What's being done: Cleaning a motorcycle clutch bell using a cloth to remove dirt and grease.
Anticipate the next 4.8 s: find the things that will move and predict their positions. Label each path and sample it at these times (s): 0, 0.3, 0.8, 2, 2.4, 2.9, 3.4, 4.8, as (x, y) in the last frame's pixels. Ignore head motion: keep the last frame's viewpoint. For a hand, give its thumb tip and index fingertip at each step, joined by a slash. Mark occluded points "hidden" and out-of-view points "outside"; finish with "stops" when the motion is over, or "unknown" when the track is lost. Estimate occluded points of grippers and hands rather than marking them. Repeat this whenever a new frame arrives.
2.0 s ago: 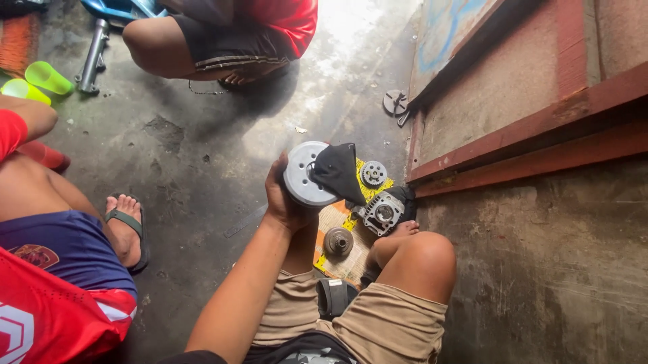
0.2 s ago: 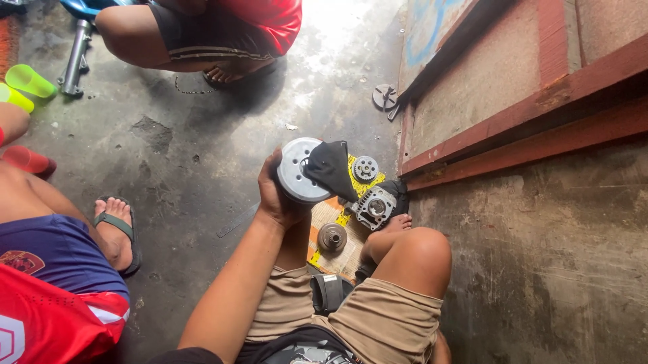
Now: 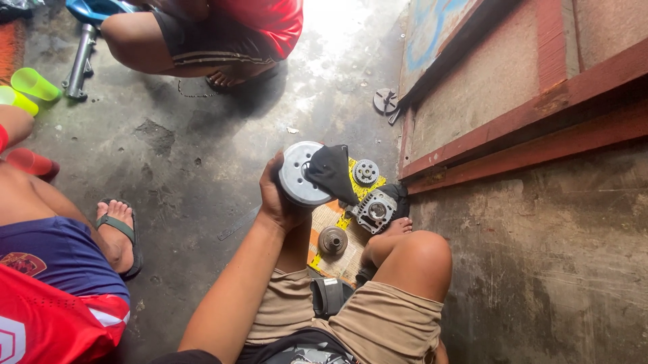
round silver metal clutch assembly: (308, 174) (310, 174) (313, 173) (329, 169) (333, 173) (341, 178) (348, 184) (389, 123)
small black cloth: (333, 171) (334, 171) (336, 170) (343, 162) (347, 166) (357, 173) (367, 175) (405, 120)
left hand: (280, 151)/(310, 143) (283, 152)/(308, 146) (285, 153)/(312, 147) (309, 148)/(325, 146) (324, 153)/(339, 154) (349, 162)/(348, 152) (332, 162)/(339, 161) (402, 103)/(404, 98)

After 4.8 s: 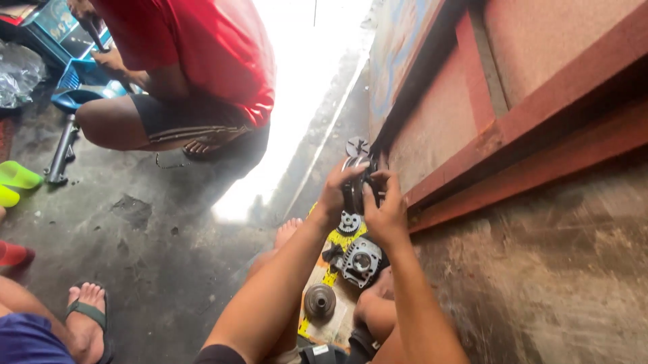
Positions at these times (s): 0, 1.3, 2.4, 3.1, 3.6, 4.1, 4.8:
round silver metal clutch assembly: (354, 186) (338, 171) (342, 178) (335, 172) stops
small black cloth: (370, 182) (349, 174) (355, 167) (350, 164) (350, 169) (345, 173) (351, 169)
left hand: (363, 167)/(367, 160) (344, 148)/(347, 154) (344, 158)/(357, 159) (329, 148)/(349, 149) stops
right hand: (367, 185)/(374, 175) (339, 184)/(351, 160) (355, 183)/(355, 158) (351, 191)/(347, 168) (345, 196)/(349, 166) (356, 186)/(352, 173) (364, 184)/(357, 171)

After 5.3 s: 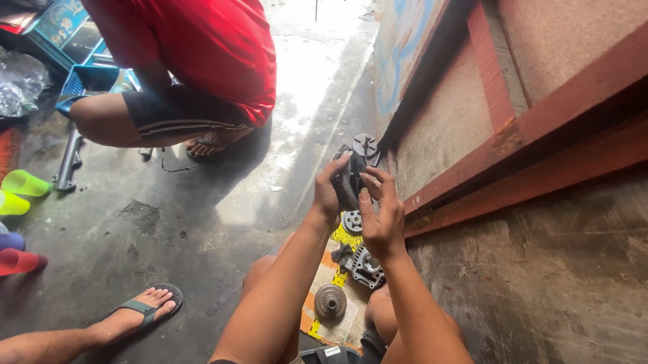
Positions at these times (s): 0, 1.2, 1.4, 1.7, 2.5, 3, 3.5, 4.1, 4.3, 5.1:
round silver metal clutch assembly: (346, 182) (324, 185) (323, 184) (329, 185) (338, 185) (339, 188) (341, 191) (337, 183) (346, 184) (349, 183)
small black cloth: (357, 174) (334, 176) (333, 174) (340, 173) (350, 178) (351, 182) (352, 183) (349, 179) (357, 181) (362, 189)
left hand: (340, 154)/(359, 162) (316, 152)/(332, 155) (310, 153)/(328, 152) (316, 160)/(334, 157) (338, 163)/(345, 155) (345, 167)/(350, 155) (345, 165)/(351, 160) (331, 154)/(353, 158) (350, 158)/(357, 159) (356, 162)/(360, 159)
right hand: (365, 190)/(365, 166) (342, 200)/(345, 178) (341, 203)/(344, 179) (347, 204)/(348, 175) (351, 197)/(355, 171) (348, 201)/(353, 174) (349, 199)/(354, 172) (346, 201)/(354, 174) (350, 199)/(359, 171) (350, 196)/(361, 166)

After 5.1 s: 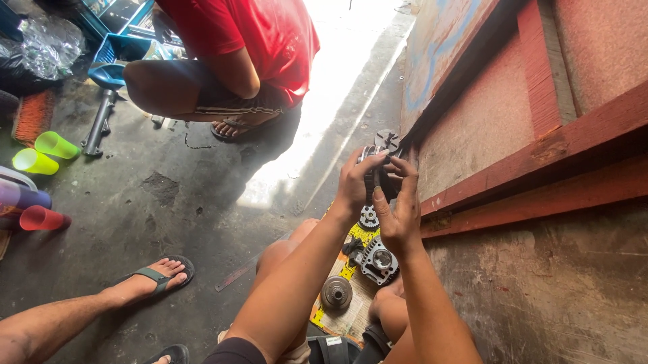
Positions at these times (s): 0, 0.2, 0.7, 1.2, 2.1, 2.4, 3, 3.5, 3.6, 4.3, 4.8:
round silver metal clutch assembly: (374, 175) (373, 176) (373, 177) (374, 179) (382, 178) (384, 178) (381, 180) (371, 177) (372, 176) (380, 179) (390, 189)
small black cloth: (387, 182) (386, 183) (386, 185) (389, 185) (400, 184) (404, 183) (398, 187) (389, 182) (389, 180) (398, 181) hidden
left hand: (384, 154)/(387, 152) (386, 155)/(389, 153) (384, 153)/(386, 152) (389, 157)/(389, 153) (402, 164)/(396, 154) (409, 171)/(391, 150) (402, 167)/(390, 147) (372, 151)/(379, 152) (370, 152)/(378, 152) (403, 167)/(387, 151) (393, 157)/(387, 161)
right hand: (375, 188)/(389, 158) (375, 188)/(388, 158) (376, 189)/(388, 158) (379, 190)/(394, 156) (387, 187)/(406, 152) (402, 182)/(413, 153) (415, 179)/(421, 153) (400, 177)/(417, 154) (393, 179)/(412, 157) (403, 181)/(415, 157) (409, 174)/(415, 161)

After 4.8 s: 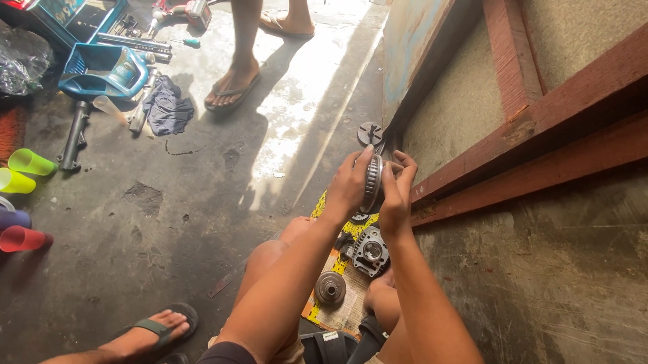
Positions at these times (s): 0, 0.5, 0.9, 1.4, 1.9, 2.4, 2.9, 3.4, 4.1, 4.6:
round silver metal clutch assembly: (373, 182) (388, 182) (399, 178) (415, 179) (399, 169) (355, 169) (350, 167) (346, 163) (345, 161) (341, 157)
left hand: (372, 150)/(369, 155) (377, 153)/(373, 158) (376, 153)/(377, 153) (392, 161)/(387, 162) (381, 150)/(384, 152) (339, 139)/(361, 143) (346, 148)/(365, 147) (355, 152)/(353, 134) (334, 133)/(356, 142) (327, 130)/(349, 132)
right hand: (390, 165)/(395, 153) (381, 161)/(407, 156) (396, 157)/(421, 154) (418, 155)/(441, 158) (386, 158)/(417, 151) (353, 182)/(378, 150) (361, 178)/(370, 153) (361, 176)/(366, 150) (352, 177)/(367, 150) (360, 170)/(370, 152)

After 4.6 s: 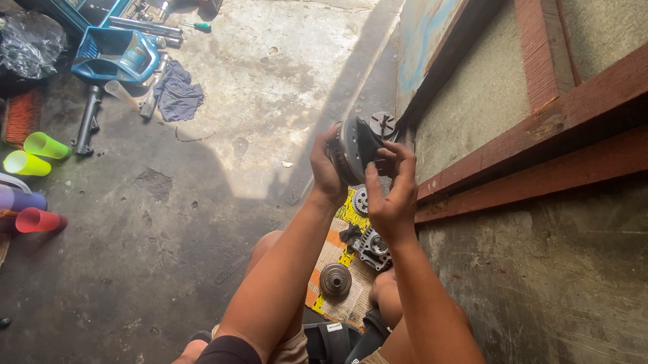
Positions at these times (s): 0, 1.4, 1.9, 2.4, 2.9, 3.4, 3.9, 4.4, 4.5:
round silver metal clutch assembly: (349, 152) (371, 167) (367, 165) (367, 162) (364, 167) (367, 163) (364, 157) (371, 159) (373, 158)
small black cloth: (369, 145) (387, 155) (393, 150) (383, 148) (381, 150) (395, 162) (417, 168) (394, 157) (395, 156)
left hand: (335, 124)/(358, 125) (364, 142)/(384, 140) (359, 134)/(378, 136) (362, 145)/(376, 129) (363, 145)/(377, 144) (353, 136)/(372, 134) (335, 128)/(380, 115) (374, 141)/(388, 131) (373, 142)/(387, 128)
right hand: (369, 166)/(380, 146) (387, 161)/(374, 172) (395, 160)/(382, 167) (382, 166)/(366, 167) (376, 165)/(366, 173) (407, 157)/(390, 169) (437, 170)/(417, 168) (381, 174)/(392, 156) (374, 175)/(391, 156)

